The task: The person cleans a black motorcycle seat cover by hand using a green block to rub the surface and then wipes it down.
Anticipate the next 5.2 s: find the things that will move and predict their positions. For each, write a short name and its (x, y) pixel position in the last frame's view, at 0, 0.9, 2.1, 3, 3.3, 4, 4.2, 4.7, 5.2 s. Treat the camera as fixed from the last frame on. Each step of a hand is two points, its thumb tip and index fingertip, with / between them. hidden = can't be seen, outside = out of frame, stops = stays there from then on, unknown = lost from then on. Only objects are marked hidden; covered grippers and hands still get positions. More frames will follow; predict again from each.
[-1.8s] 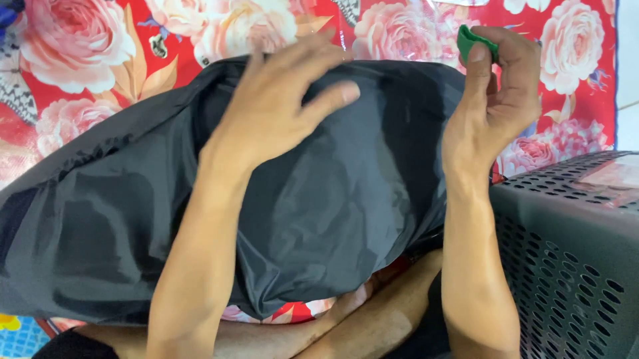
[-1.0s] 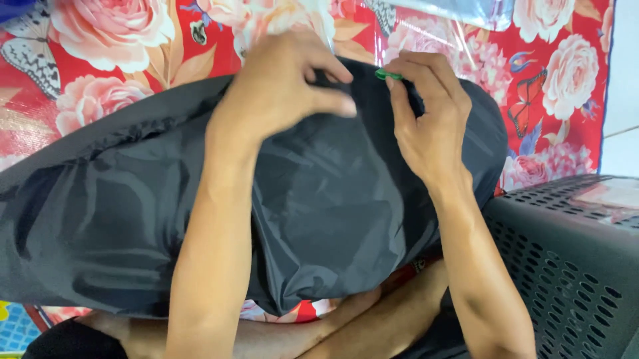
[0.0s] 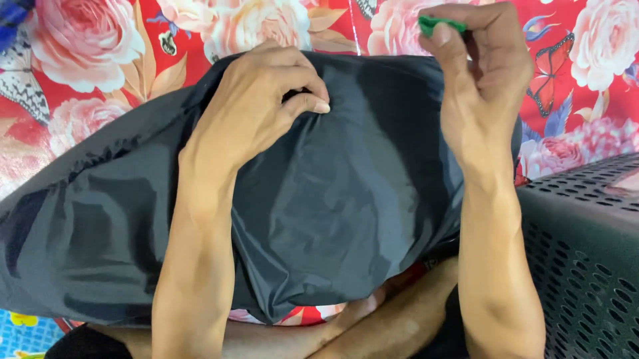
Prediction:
small green block: (439, 25) (352, 92) hidden (392, 78) (383, 86) (379, 91) (379, 93) (319, 85) (314, 69)
left hand: (319, 98)/(318, 107) (295, 100)/(290, 98) (294, 109)/(287, 91) (280, 137)/(285, 130) (283, 137)/(288, 133) (294, 139)/(301, 115) (306, 144)/(326, 123) (296, 169)/(329, 136) (295, 168)/(329, 135)
right hand: (442, 24)/(440, 21) (326, 112)/(345, 104) (316, 90)/(316, 95) (350, 122)/(345, 88) (343, 111)/(342, 107) (351, 116)/(347, 119) (353, 119)/(352, 124) (334, 84)/(320, 83) (320, 85)/(316, 81)

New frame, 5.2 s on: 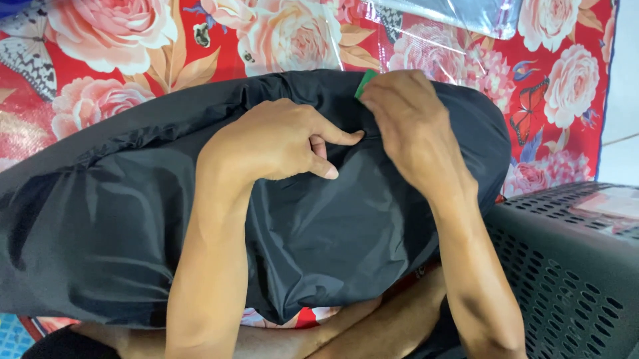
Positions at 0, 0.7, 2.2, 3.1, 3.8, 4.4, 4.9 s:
small green block: (366, 84) (374, 87) (346, 85) (361, 91) (356, 82) (366, 88) (318, 89)
left hand: (328, 173)/(358, 144) (329, 171)/(359, 144) (325, 172)/(354, 146) (325, 173)/(356, 149) (323, 168)/(356, 147) (324, 168)/(355, 148) (326, 171)/(349, 155)
right hand: (371, 99)/(365, 95) (382, 96)/(371, 96) (351, 100)/(343, 96) (374, 100)/(358, 104) (378, 87)/(356, 94) (371, 101)/(364, 97) (344, 87)/(319, 99)

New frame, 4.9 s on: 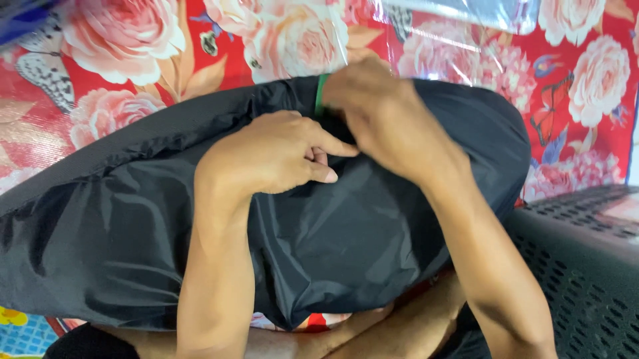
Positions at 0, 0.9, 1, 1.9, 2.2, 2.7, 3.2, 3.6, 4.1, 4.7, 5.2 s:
small green block: (323, 94) (350, 80) (327, 96) (453, 88) (481, 91) (581, 121) (584, 123) (440, 189) (625, 116) outside (466, 201)
black motorcycle seat cover: (278, 205) (277, 203) (277, 201) (274, 204) (287, 186) stops
left hand: (332, 176)/(357, 159) (328, 172)/(363, 152) (329, 171)/(360, 158) (329, 167)/(360, 149) (373, 64)/(384, 59) outside (242, 63)/(226, 39) (236, 57)/(229, 53) (484, 314)/(467, 314) (451, 352)/(456, 338) (171, 267)/(135, 253)
right hand: (349, 92)/(324, 104) (359, 85)/(352, 85) (344, 101)/(329, 112) (458, 86)/(451, 74) (499, 94)/(488, 79) (580, 132)/(588, 115) (588, 133)/(587, 114) (450, 181)/(437, 169) outside outside (477, 205)/(479, 195)

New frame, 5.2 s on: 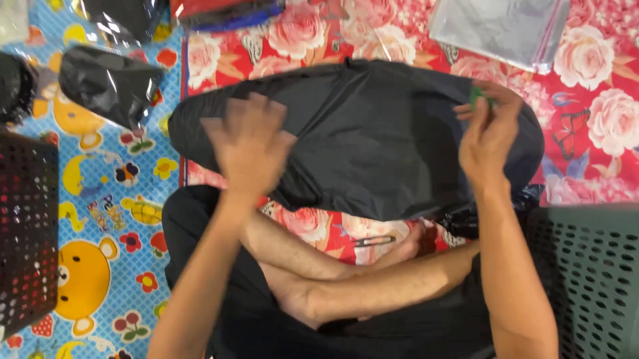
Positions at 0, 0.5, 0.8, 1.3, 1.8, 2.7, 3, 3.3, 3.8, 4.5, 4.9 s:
small green block: (478, 98) (366, 150) (417, 167) (423, 168) (397, 177) (375, 173) (375, 174) (369, 174) (280, 157) (189, 130) (192, 113)
black motorcycle seat cover: (359, 138) (359, 138) (359, 134) (351, 134) (351, 134) (351, 134) (353, 132) (351, 127) (320, 137) (311, 130) (309, 131)
left hand: (287, 135)/(281, 107) (289, 138)/(294, 116) (185, 125)/(178, 127) (332, 277)/(324, 284) (294, 171)/(288, 149) (245, 173)/(224, 162) (262, 175)/(248, 171) (272, 180)/(255, 170) (182, 118)/(186, 107) (186, 114)/(182, 116) (185, 114)/(180, 117)
right hand: (484, 99)/(486, 94) (368, 154)/(369, 138) (413, 168)/(418, 164) (422, 169)/(428, 167) (391, 177)/(398, 176) (372, 173)/(377, 170) (374, 174)/(380, 170) (368, 172)/(372, 170) (281, 158)/(279, 154) (196, 139)/(191, 139) (204, 120)/(193, 120)

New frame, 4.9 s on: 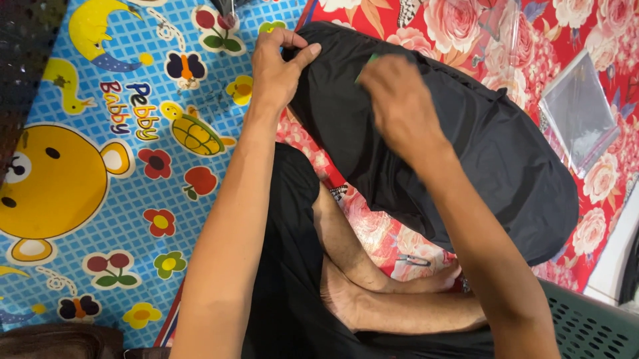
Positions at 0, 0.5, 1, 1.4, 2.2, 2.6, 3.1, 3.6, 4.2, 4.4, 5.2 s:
small green block: (367, 68) (367, 75) (376, 83) (359, 80) (354, 62) (330, 82) (323, 71) (330, 62) (480, 124) (485, 164) (462, 206)
left hand: (315, 47)/(303, 46) (314, 48)/(303, 48) (315, 47)/(303, 46) (315, 47)/(303, 48) (314, 47)/(303, 48) (315, 47)/(304, 48) (313, 50)/(303, 52) (314, 47)/(304, 52) (385, 76)/(386, 56) (357, 70)/(364, 58) (323, 71)/(326, 73)
right hand: (377, 86)/(362, 77) (373, 96)/(359, 88) (385, 104)/(369, 94) (369, 95)/(356, 88) (353, 91)/(339, 85) (339, 111)/(323, 103) (325, 95)/(313, 92) (338, 81)/(325, 80) (492, 131)/(485, 123) (495, 167)/(489, 163) (451, 208)/(469, 202)

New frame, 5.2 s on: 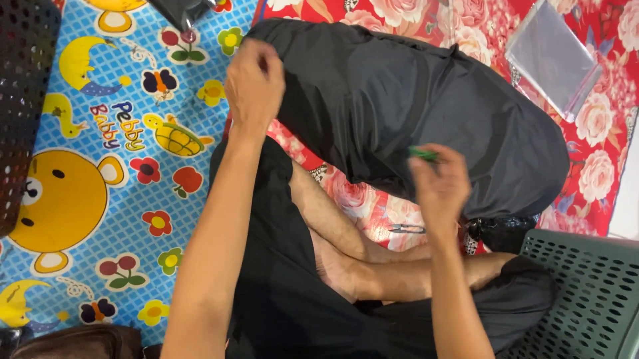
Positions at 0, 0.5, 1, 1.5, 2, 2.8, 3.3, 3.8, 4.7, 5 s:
small green block: (423, 155) (374, 168) (442, 150) (460, 151) (454, 146) (445, 146) (443, 146) (317, 138) (308, 129) (308, 128)
left hand: (268, 55)/(273, 57) (314, 138)/(302, 140) (309, 139)/(285, 128) (369, 178)/(343, 179) (353, 181)/(343, 187) (377, 179)/(365, 183) (373, 190)/(372, 188) (377, 193)/(374, 183) (385, 201)/(384, 193) (385, 199)/(384, 186)
right hand: (414, 159)/(428, 148) (378, 167)/(384, 161) (451, 142)/(453, 144) (469, 150)/(471, 147) (457, 146)/(465, 143) (445, 146)/(453, 144) (443, 147)/(450, 144) (315, 150)/(320, 149) (312, 142)/(310, 135) (312, 143)/(310, 137)

